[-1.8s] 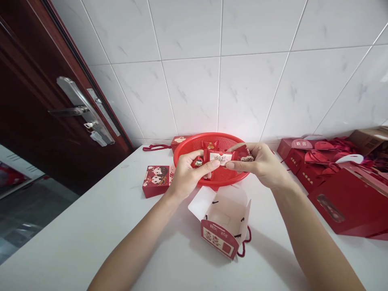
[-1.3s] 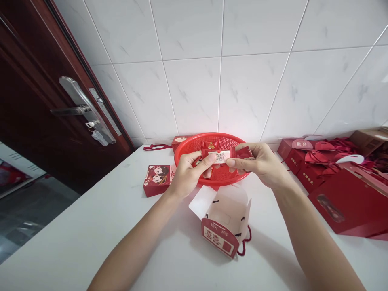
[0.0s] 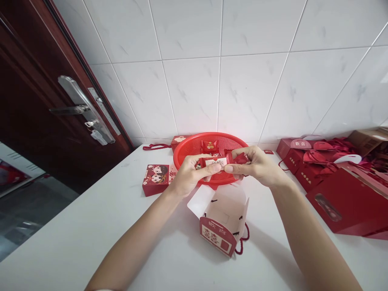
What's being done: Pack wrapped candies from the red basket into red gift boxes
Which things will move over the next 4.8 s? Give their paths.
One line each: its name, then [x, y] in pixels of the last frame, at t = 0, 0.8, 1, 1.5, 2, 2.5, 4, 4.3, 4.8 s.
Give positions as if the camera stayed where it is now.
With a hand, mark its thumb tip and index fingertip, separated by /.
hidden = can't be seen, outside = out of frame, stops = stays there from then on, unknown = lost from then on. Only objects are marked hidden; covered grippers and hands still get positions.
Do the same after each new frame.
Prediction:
red wrapped candies with white-label packet: [216, 164] [224, 156] [224, 156] [224, 157] [223, 156] [224, 156] [214, 173] [226, 180] [242, 178]
left hand: [224, 165]/[217, 172] [219, 158]/[220, 162] [214, 153]/[219, 155] [211, 156]/[219, 155] [218, 164]/[216, 152] [218, 163]/[217, 153] [208, 160]/[210, 148] [221, 167]/[221, 157] [227, 180]/[226, 163]
right hand: [223, 171]/[235, 171] [230, 162]/[240, 165] [228, 163]/[237, 164] [229, 165]/[229, 158] [233, 163]/[230, 155] [239, 159]/[234, 152] [225, 177]/[220, 178] [229, 172]/[223, 165] [239, 168]/[233, 165]

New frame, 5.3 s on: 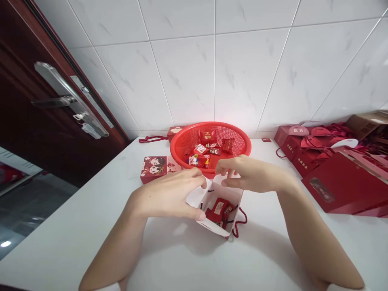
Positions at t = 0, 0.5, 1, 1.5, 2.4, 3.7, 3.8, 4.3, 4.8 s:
red gift box with cord handles: [219, 209] [221, 212] [222, 218] [221, 221] [222, 220] [239, 232] [238, 233] [236, 230] [243, 243]
left hand: [205, 214]/[203, 195] [207, 218]/[211, 200] [218, 234]/[210, 212] unknown
right hand: [225, 185]/[217, 181] [248, 202]/[234, 179] [232, 195]/[233, 185] [234, 195]/[228, 196] [243, 204]/[250, 213] [243, 211]/[245, 204] [243, 213]/[250, 211] [241, 211]/[239, 213] [243, 202]/[242, 196]

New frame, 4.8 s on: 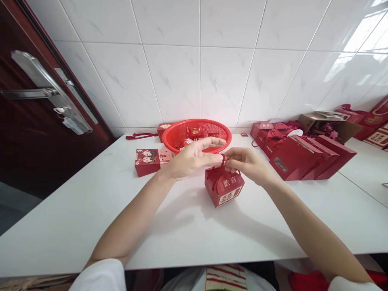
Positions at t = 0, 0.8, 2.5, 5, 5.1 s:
red gift box with cord handles: [224, 185] [366, 202] hidden hidden hidden
red and cream gift box with cartoon couple: [152, 161] [152, 161] [154, 162] [203, 171] [203, 171]
left hand: [225, 159]/[228, 147] [209, 152]/[214, 144] [161, 155]/[162, 146] unknown
right hand: [225, 167]/[224, 164] outside [271, 137]/[267, 135] [207, 133]/[208, 134] [207, 133]/[208, 134]

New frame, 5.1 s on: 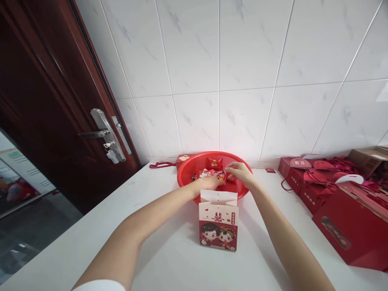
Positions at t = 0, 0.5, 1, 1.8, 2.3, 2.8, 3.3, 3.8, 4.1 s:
bunch of small red and white wrapped candies: [229, 175] [230, 172] [230, 172] [230, 169] [229, 170] [228, 169] [229, 163] [230, 166] [233, 164]
left hand: [221, 193]/[223, 188] [225, 180]/[223, 175] [223, 173]/[222, 173] [225, 191]/[228, 188] [224, 197]/[233, 195] [228, 165]/[228, 166] [230, 161]/[228, 157] [234, 162]/[228, 158] [229, 154]/[227, 158]
right hand: [225, 169]/[227, 170] [228, 165]/[229, 165] [230, 165]/[229, 165] [231, 165]/[230, 164] [231, 165]/[230, 164] [230, 162]/[232, 158] [231, 162]/[234, 157] [229, 167]/[236, 162] [229, 166]/[233, 160]

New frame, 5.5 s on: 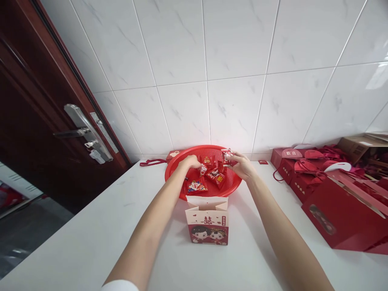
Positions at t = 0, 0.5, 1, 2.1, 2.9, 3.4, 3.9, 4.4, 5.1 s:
bunch of small red and white wrapped candies: [226, 158] [225, 159] [223, 159] [226, 157] [216, 160] [221, 159] [228, 155] [225, 160] [217, 156]
large red candy packet with colorful cartoon: hidden hidden hidden hidden hidden hidden [205, 161] [203, 155] [206, 146]
left hand: [202, 173]/[197, 167] [203, 187]/[203, 179] [214, 160]/[210, 157] [207, 150]/[206, 140] [198, 169]/[202, 157] [192, 172]/[197, 167] [205, 165]/[205, 151] [206, 159]/[200, 145] [211, 147]/[204, 138]
right hand: [225, 157]/[228, 153] [223, 159]/[226, 154] [224, 159]/[227, 153] [223, 158]/[225, 151] [214, 166]/[215, 157] [217, 161]/[218, 155] [221, 159]/[223, 154] [217, 159]/[222, 160] [214, 155]/[213, 155]

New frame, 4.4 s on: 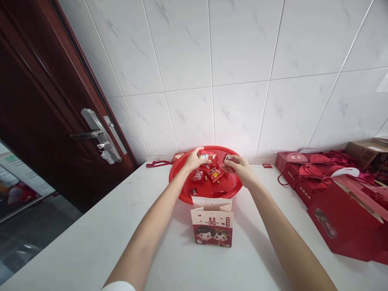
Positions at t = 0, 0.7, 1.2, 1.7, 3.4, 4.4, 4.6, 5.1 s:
red and cream gift box with cartoon couple: [213, 223] [213, 223] [213, 223] [214, 223] hidden [214, 226] [215, 220] [222, 230]
bunch of small red and white wrapped candies: [229, 162] [222, 158] [230, 161] [224, 184] hidden hidden hidden hidden
large red candy packet with colorful cartoon: [207, 158] [211, 148] [214, 154] [210, 176] [215, 208] hidden hidden hidden
left hand: [210, 162]/[205, 148] [215, 149]/[209, 141] [197, 202]/[202, 204] [208, 214]/[211, 195] unknown
right hand: [221, 161]/[226, 162] [219, 157]/[217, 157] [227, 164]/[224, 164] [220, 192]/[219, 190] [232, 204]/[211, 201] [214, 219]/[211, 234] [221, 191]/[214, 187] [233, 203]/[231, 197]

